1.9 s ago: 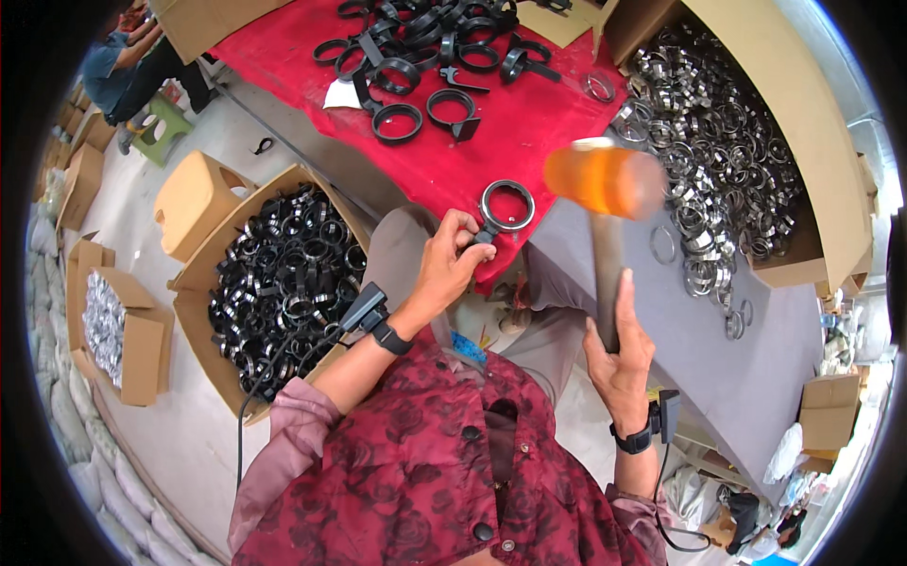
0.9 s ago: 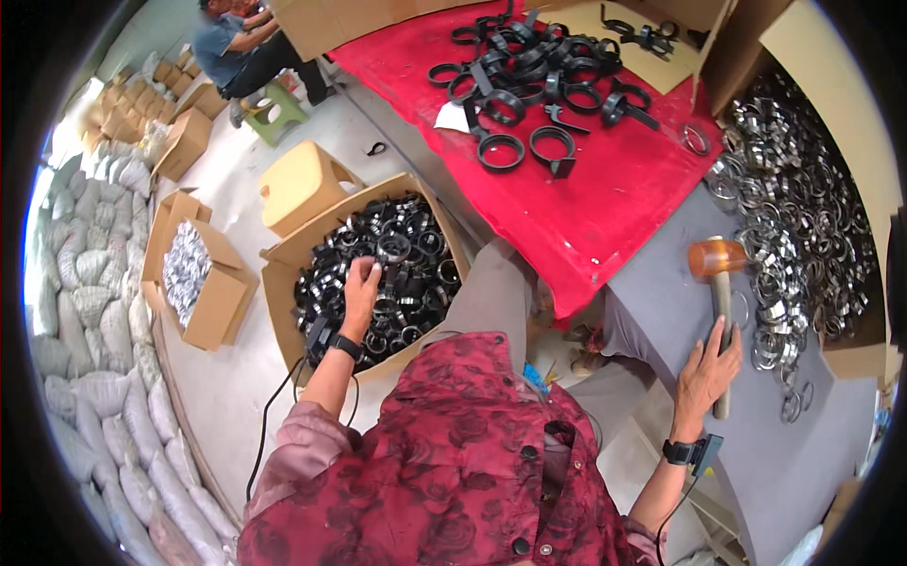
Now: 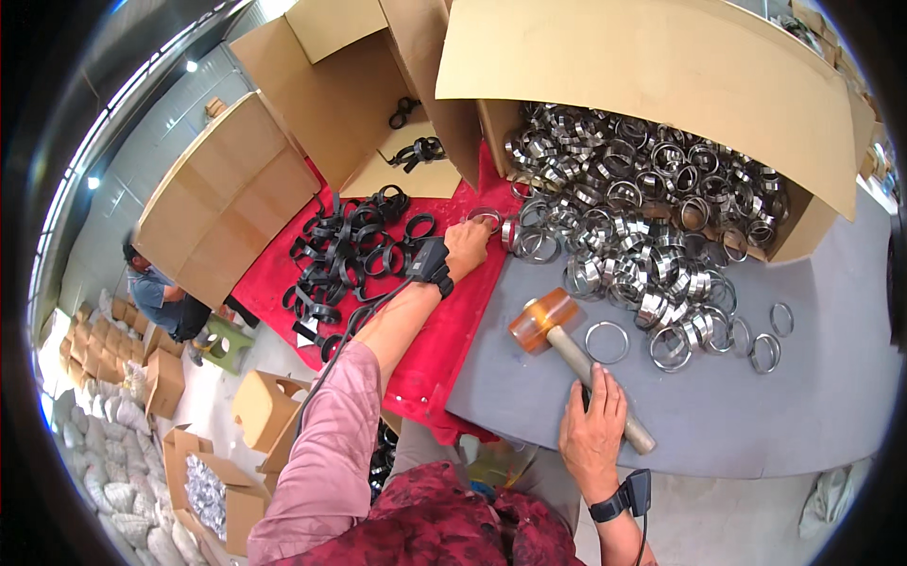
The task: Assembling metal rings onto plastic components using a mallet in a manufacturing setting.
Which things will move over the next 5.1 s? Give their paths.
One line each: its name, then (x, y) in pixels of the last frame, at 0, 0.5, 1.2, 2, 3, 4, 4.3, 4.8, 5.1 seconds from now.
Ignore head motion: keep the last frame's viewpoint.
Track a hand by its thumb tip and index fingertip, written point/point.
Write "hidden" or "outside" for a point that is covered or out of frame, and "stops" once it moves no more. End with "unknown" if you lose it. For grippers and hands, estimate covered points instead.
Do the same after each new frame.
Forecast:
shiny metal ring: (486, 221) (472, 287) (473, 311) (453, 407) (407, 420) (407, 430) (408, 428) (411, 433) (420, 430)
shiny metal ring: (486, 226) (476, 296) (501, 336) stops
black plastic ring holder: (363, 320) (363, 320) (363, 320) (363, 320) (363, 320) (423, 419) (428, 417) (431, 423) (419, 426)
left hand: (480, 239)/(484, 230) (472, 300)/(472, 295) (450, 303)/(458, 307) (429, 396)/(448, 395) (394, 398)/(391, 379) (382, 399)/(389, 406) (389, 393)/(389, 405) stops
right hand: (577, 409)/(584, 384) (576, 401)/(583, 380) (581, 397)/(586, 382) (464, 434)/(465, 379) (398, 439)/(432, 381) (420, 453)/(412, 403) (424, 449)/(412, 400) (426, 456)/(413, 406) (426, 456)/(414, 404)

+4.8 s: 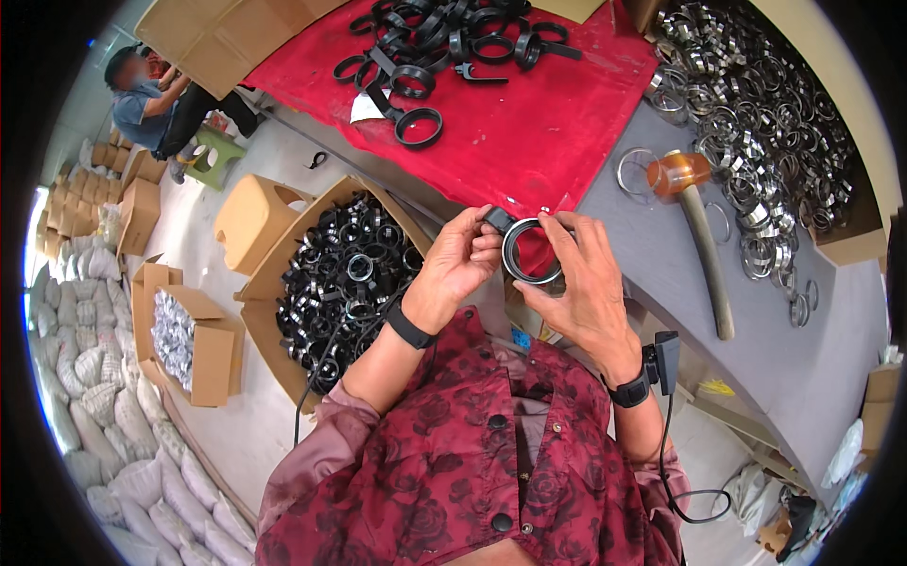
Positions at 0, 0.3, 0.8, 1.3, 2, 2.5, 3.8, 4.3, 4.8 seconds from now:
shiny metal ring: (533, 252) (532, 251) (534, 255) (536, 254) (543, 254) (547, 256) (551, 279) stops
black plastic ring holder: (526, 246) (525, 247) (527, 249) (532, 249) (539, 250) (543, 252) (548, 271) stops
left hand: (485, 204)/(480, 214) (484, 204)/(476, 216) (486, 204)/(476, 215) (483, 205)/(481, 220) (484, 204)/(493, 219) (534, 256)/(534, 221) (545, 283)/(551, 251) stops
right hand: (530, 287)/(546, 217) (528, 287)/(547, 215) (527, 289)/(550, 217) (521, 286)/(567, 203) (522, 286)/(558, 219) (531, 289)/(568, 220) (566, 261)/(573, 247) stops

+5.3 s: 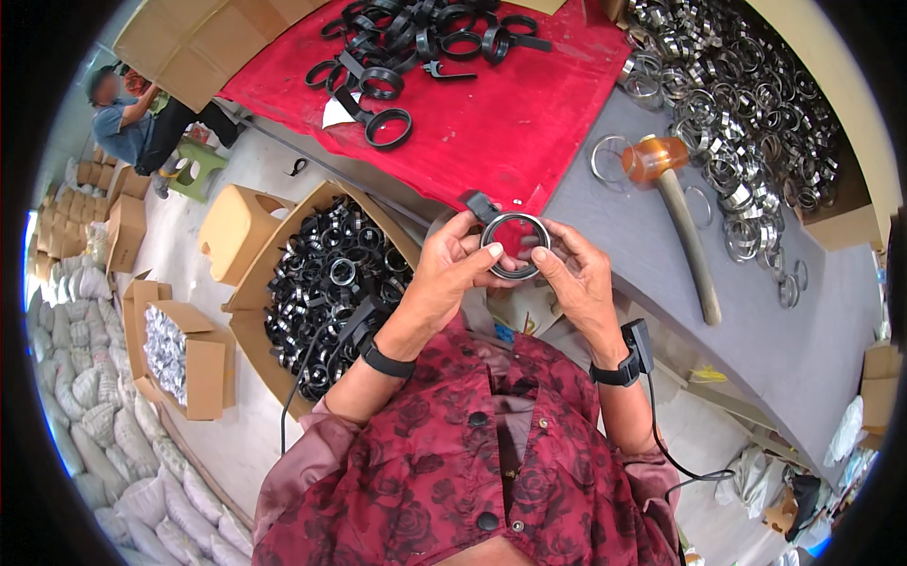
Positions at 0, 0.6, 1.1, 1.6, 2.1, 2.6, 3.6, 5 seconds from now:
mallet with orange head: (670, 191) (670, 191) (670, 191) (669, 190) (704, 150) (528, 161) (545, 144) (504, 200)
shiny metal ring: (516, 245) (522, 237) (510, 259) (506, 199) (506, 188) (512, 187) (513, 185) hidden
black plastic ring holder: (512, 242) (518, 234) (504, 258) (502, 202) (503, 193) (509, 192) (511, 191) (499, 216)
left hand: (501, 245)/(501, 209) (494, 237)/(496, 209) (463, 264)/(467, 256) (478, 231)/(478, 220) (487, 229)/(485, 215) (497, 228)/(489, 218) (500, 227)/(491, 221) (505, 228)/(495, 221)
right hand: (533, 252)/(537, 219) (543, 238)/(542, 211) (553, 243)/(545, 219) (678, 240)/(688, 217) (717, 220)/(734, 154) (569, 271)/(574, 184) (574, 266)/(589, 177) (563, 294)/(552, 213)

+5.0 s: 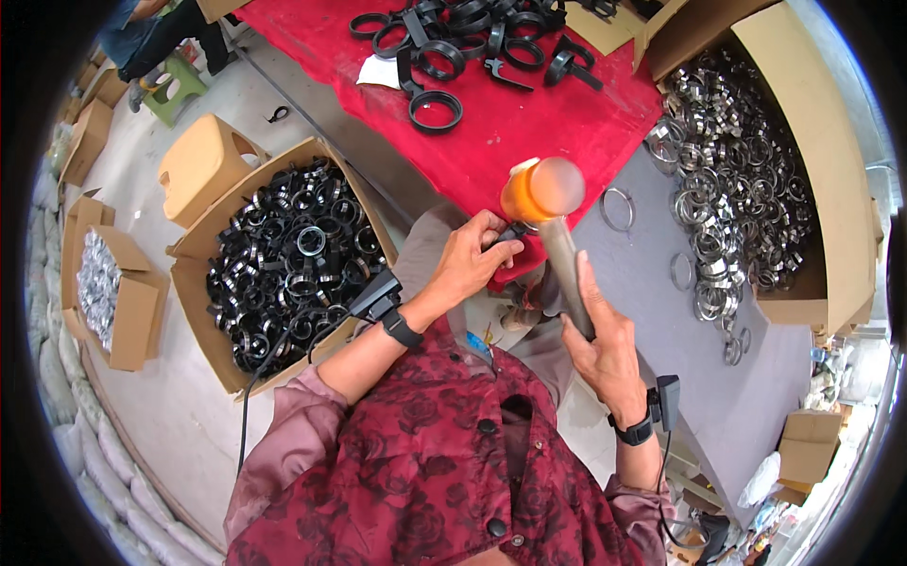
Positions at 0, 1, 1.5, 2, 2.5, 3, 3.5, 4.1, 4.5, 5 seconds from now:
mallet with orange head: (553, 229) (671, 254) (601, 172) (701, 158) (734, 232) (596, 263) (618, 207) (634, 166) (694, 253) (666, 253)
shiny metal ring: hidden (528, 207) (531, 210) (532, 209) (534, 211) (532, 210) (528, 215) (533, 210) (318, 187) hidden
black plastic ring holder: (510, 232) (524, 211) (527, 215) (528, 214) (529, 215) (527, 214) (524, 219) (529, 214) (316, 192) hidden
left hand: (515, 246)/(503, 235) (501, 244)/(498, 261) (502, 247)/(496, 259) (503, 244)/(496, 257) (507, 243)/(499, 259) (505, 242)/(499, 260) (501, 242)/(496, 259) (500, 240)/(492, 258) (319, 227)/(330, 228) (564, 240)/(586, 224)
right hand: (570, 323)/(587, 252) (626, 340)/(681, 291) (596, 287)/(630, 214) (652, 275)/(707, 214) (649, 308)/(709, 271) (590, 342)/(634, 300) (603, 305)/(636, 246) (623, 276)/(661, 207) (668, 312)/(694, 278) (648, 313)/(668, 273)

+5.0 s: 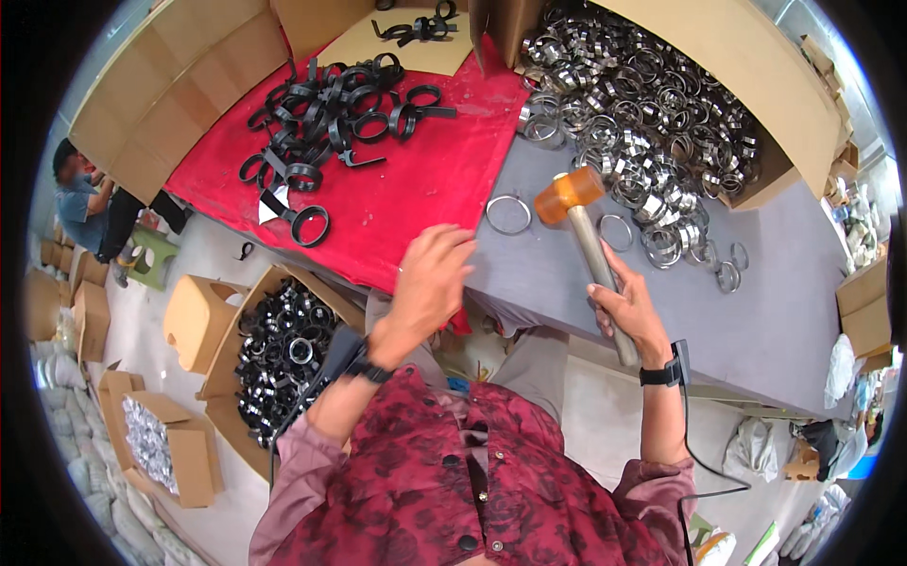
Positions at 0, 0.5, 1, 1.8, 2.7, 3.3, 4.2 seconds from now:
shiny metal ring: (507, 214) (501, 233) (485, 274) (520, 265) (520, 255) (528, 257) (431, 329)
black plastic ring holder: (351, 158) (351, 158) (351, 158) (376, 153) (389, 189) (411, 263) (423, 326)
left hand: (465, 269)/(474, 246) (491, 261)/(486, 260) (481, 299)/(488, 291) (397, 159)/(378, 168) (395, 216)/(369, 207) (424, 286)/(432, 274) (415, 334)/(416, 298)
right hand: (592, 292)/(601, 241) (558, 266)/(585, 210) (462, 297)/(495, 236) (507, 284)/(527, 234) (505, 275)/(524, 226) (513, 274)/(530, 229) (437, 359)/(431, 285)

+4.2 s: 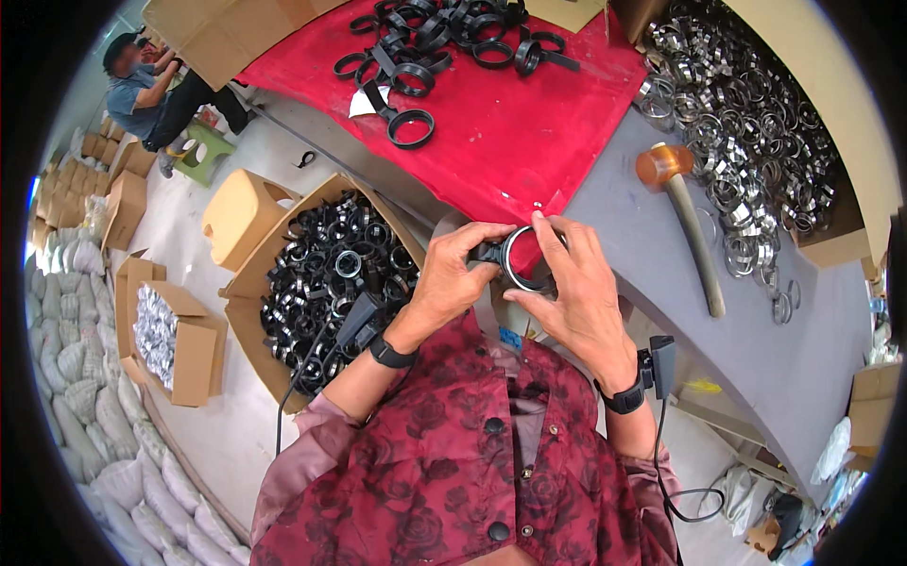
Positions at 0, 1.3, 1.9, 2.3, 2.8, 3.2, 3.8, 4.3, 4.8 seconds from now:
shiny metal ring: (530, 259) (510, 275) (505, 293) (507, 289) (510, 280) (518, 283) (519, 286) (518, 283) (518, 277)
black plastic ring holder: (516, 256) (505, 270) (498, 286) (501, 283) (505, 275) (513, 278) (514, 281) (514, 278) (516, 273)
left hand: (497, 265)/(510, 227) (503, 278)/(502, 254) (491, 292)/(498, 263) (492, 296)/(498, 258) (482, 274)/(495, 253) (486, 265)/(498, 257) (493, 264)/(504, 262) (492, 265)/(501, 258) (494, 265)/(501, 254)
right hand: (520, 295)/(542, 213) (498, 303)/(532, 208) (502, 325)/(504, 250) (502, 326)/(510, 248) (502, 323)/(518, 234) (493, 313)/(519, 236) (495, 310)/(525, 239) (494, 311)/(524, 239) (547, 275)/(557, 234)

